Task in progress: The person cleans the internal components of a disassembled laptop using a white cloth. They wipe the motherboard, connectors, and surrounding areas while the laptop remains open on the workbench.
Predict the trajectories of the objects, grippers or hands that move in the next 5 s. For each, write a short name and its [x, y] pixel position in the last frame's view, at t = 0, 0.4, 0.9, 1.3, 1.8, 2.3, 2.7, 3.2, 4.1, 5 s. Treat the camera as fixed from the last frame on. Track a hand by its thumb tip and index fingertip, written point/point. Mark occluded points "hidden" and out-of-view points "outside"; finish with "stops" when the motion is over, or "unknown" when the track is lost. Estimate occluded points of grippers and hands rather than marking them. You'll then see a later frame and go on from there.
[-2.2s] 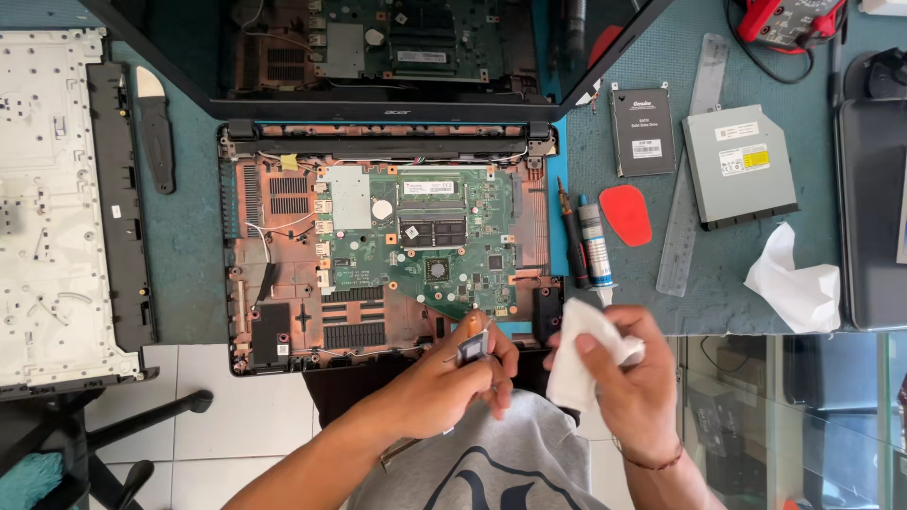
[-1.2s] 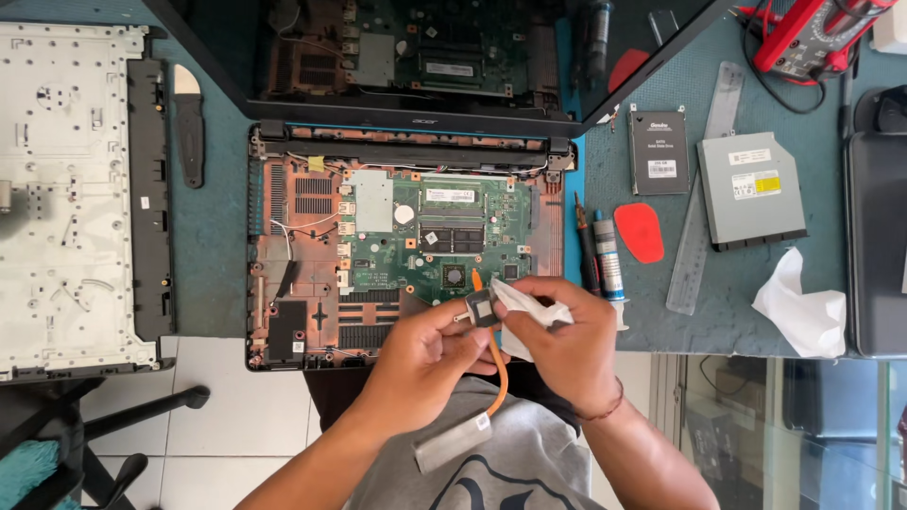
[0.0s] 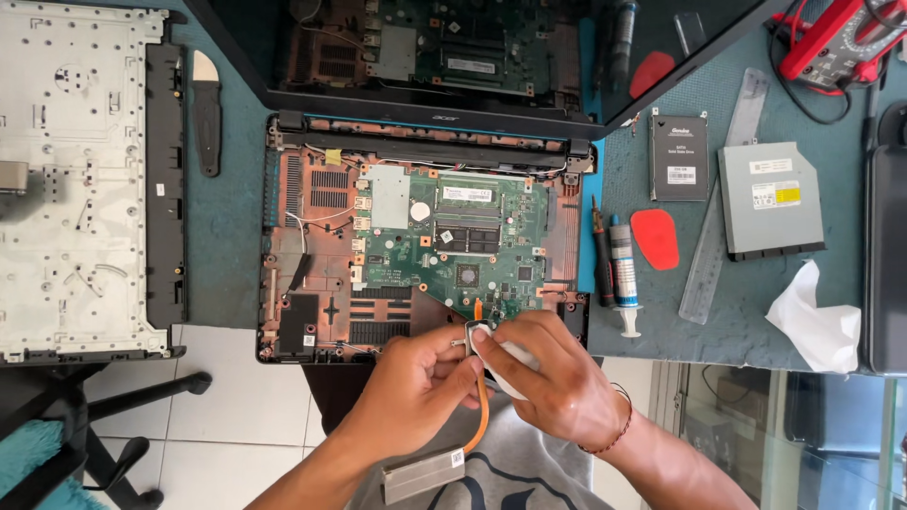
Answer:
copper heat pipe heatsink: [483, 397] [489, 399] [497, 401] [499, 404] [501, 407] [497, 401] [498, 403] [508, 413] [463, 324] [481, 307]
white wiping cloth: [507, 358] [518, 362] [527, 371] [529, 374] [538, 364] [531, 372] [571, 353] [579, 383] [599, 374] [610, 390]
left hand: [485, 360]/[498, 349] [493, 365]/[507, 347] [501, 369]/[509, 363] [504, 374]/[518, 361] [508, 377]/[528, 364] [510, 367]/[523, 357] [505, 375]/[524, 362] [518, 397]/[520, 402] [484, 333]/[501, 294] [460, 308]/[491, 295]
right hand: [507, 356]/[479, 336] [522, 360]/[494, 337] [530, 370]/[500, 347] [526, 372]/[504, 349] [559, 361]/[517, 338] [525, 372]/[506, 347] [552, 338]/[554, 321] [545, 366]/[547, 354] [573, 366]/[579, 367] [574, 399]/[601, 407]

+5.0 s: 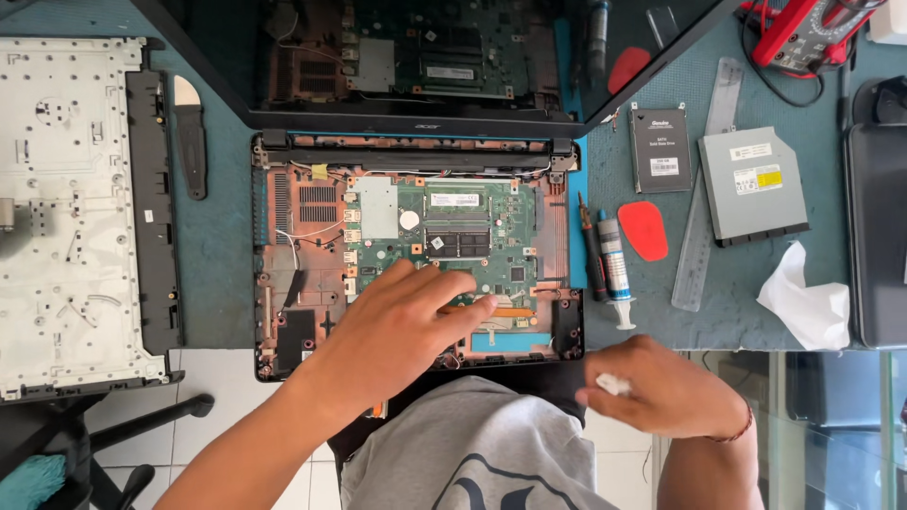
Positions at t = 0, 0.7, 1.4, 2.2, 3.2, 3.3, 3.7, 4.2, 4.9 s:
copper heat pipe heatsink: [479, 312] [478, 303] [468, 274] [508, 283] [453, 272] [435, 260] [391, 241] [437, 326] [363, 252]
white wiping cloth: [612, 384] [568, 358] [585, 389] [581, 281] [564, 283] [562, 283] [565, 288] [481, 337] [405, 275]
left hand: [458, 315]/[488, 300] [452, 303]/[480, 297] [431, 283]/[469, 264] [469, 291]/[516, 270] [433, 284]/[451, 269] [416, 272]/[434, 255] [386, 251]/[391, 231] [410, 304]/[402, 271] [367, 338]/[354, 299]
right hand: [577, 396]/[605, 402] [557, 349]/[559, 345] [571, 389]/[569, 386] [541, 273]/[535, 286] [531, 279]/[522, 271] [543, 281]/[532, 266] [567, 287]/[543, 282] [447, 342]/[444, 342] [375, 280]/[404, 292]

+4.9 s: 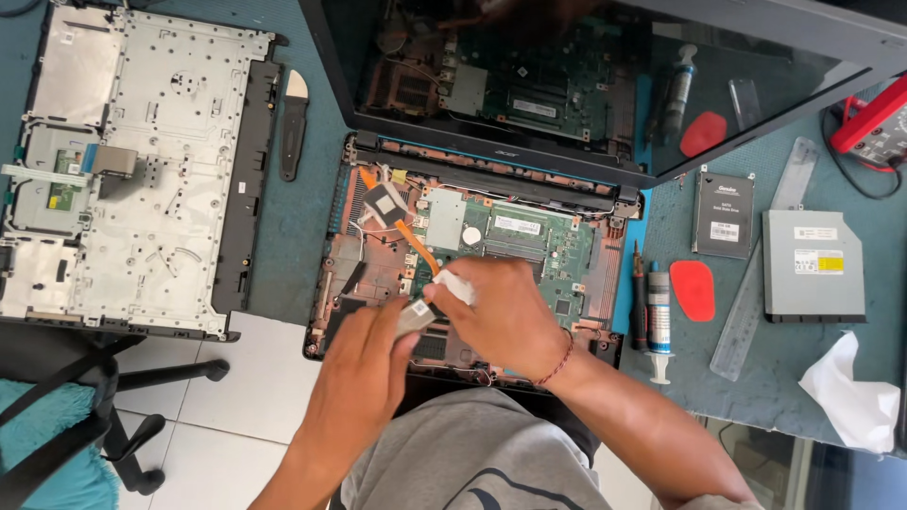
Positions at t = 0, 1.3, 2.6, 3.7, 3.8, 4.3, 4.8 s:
copper heat pipe heatsink: [427, 258] [391, 244] stops
white wiping cloth: [456, 286] [553, 385] [554, 405] [570, 409] [568, 397] [591, 398] [569, 320]
left hand: [412, 338]/[406, 300] [529, 362]/[535, 352] [530, 406]/[546, 428] [532, 390]/[540, 391] [533, 384]/[545, 382] [545, 409]/[553, 407] [499, 360]/[490, 369]
right hand: [428, 285]/[452, 303] [570, 366]/[553, 353] [575, 404]/[594, 399] [581, 414]/[582, 405] [602, 380]/[582, 388] [591, 383]/[602, 389] [562, 325]/[565, 319]

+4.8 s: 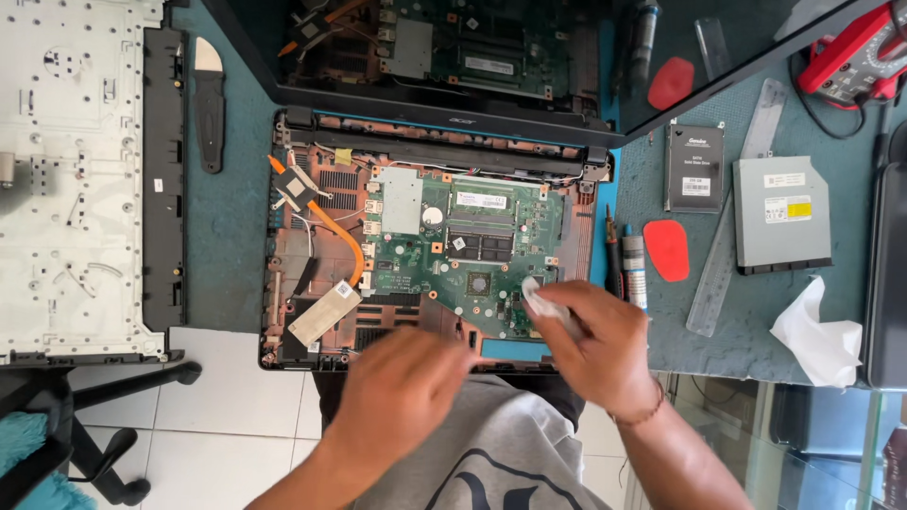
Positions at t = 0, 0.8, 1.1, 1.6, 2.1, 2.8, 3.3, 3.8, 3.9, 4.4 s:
white wiping cloth: [543, 302] [496, 284] [494, 284] [508, 278] [500, 292] [495, 292] [494, 292] [486, 289] [488, 288] [482, 282]
left hand: [472, 354]/[463, 364] [430, 307]/[443, 297] [438, 298]/[449, 303] [440, 296]/[452, 303] [444, 302]/[450, 303] stops
right hand: [535, 307]/[538, 301] [489, 290]/[482, 280] [494, 287]/[476, 285] [517, 276]/[499, 269] [496, 289]/[472, 288] [492, 291]/[477, 293] [492, 291]/[478, 295] [485, 289]/[473, 293] [489, 288]/[480, 293] [493, 277]/[478, 288]

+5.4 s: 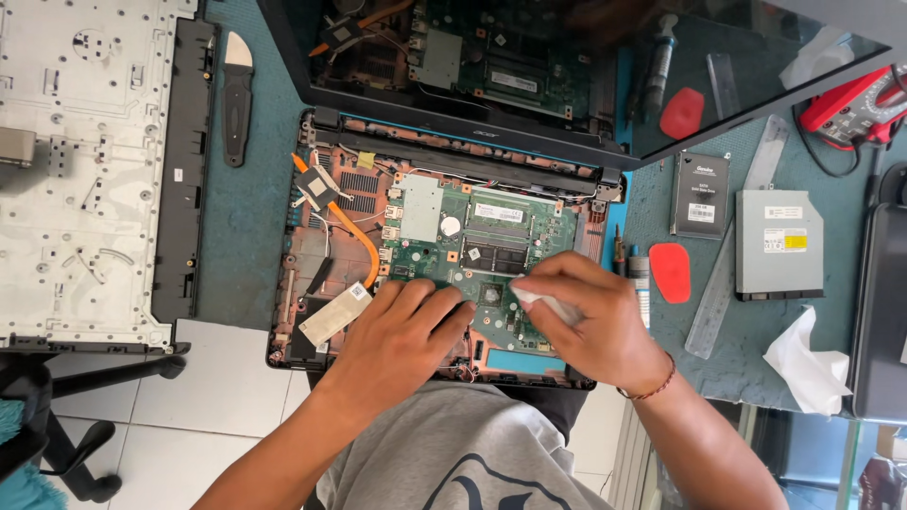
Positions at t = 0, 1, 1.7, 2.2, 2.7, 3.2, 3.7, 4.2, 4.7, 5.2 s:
white wiping cloth: [543, 302] [506, 299] [500, 303] stops
right hand: [527, 297]/[512, 287] [514, 299]/[500, 296] [511, 304]/[504, 304] [503, 303]/[495, 303] [506, 308]/[494, 305] [505, 310]/[498, 309] [503, 310]/[493, 305] [512, 301]/[497, 298] stops

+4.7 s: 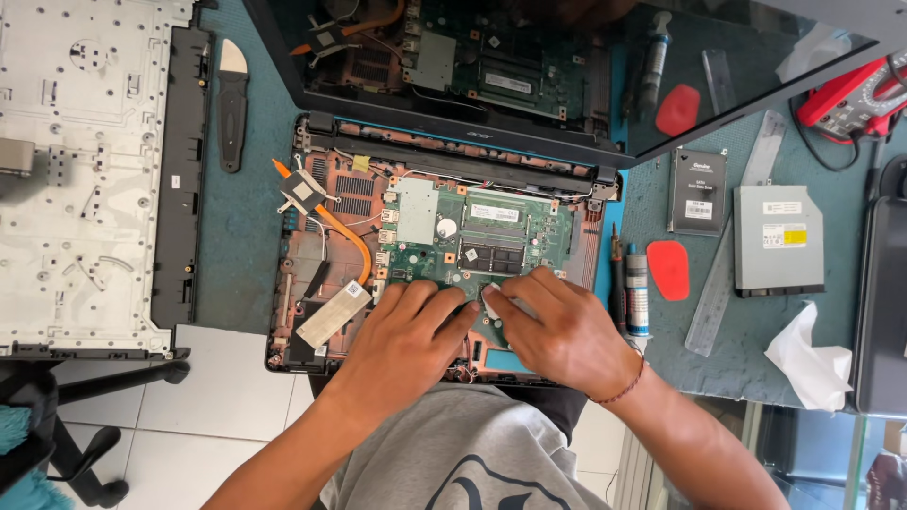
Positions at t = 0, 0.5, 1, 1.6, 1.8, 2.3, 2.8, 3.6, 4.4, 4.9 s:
white wiping cloth: [493, 303] [493, 302] [526, 300] [522, 341] [524, 338] [511, 355] [514, 369] [556, 319] [523, 321] [529, 331]
left hand: [465, 320]/[470, 316] [464, 320]/[469, 316] [464, 322]/[472, 312] [484, 328]/[487, 327] [483, 332]/[485, 330] [487, 343]/[483, 319] [495, 371]/[499, 359] [475, 339]/[475, 341] [450, 312]/[442, 326] [457, 320]/[452, 308]
right hand: [507, 301]/[491, 297] [503, 305]/[488, 301] [534, 295]/[511, 290] [500, 356]/[502, 330] [508, 342]/[514, 331] [502, 360]/[506, 354] [509, 373]/[511, 363] [537, 317]/[543, 303] [544, 294]/[504, 296] [541, 309]/[509, 304]

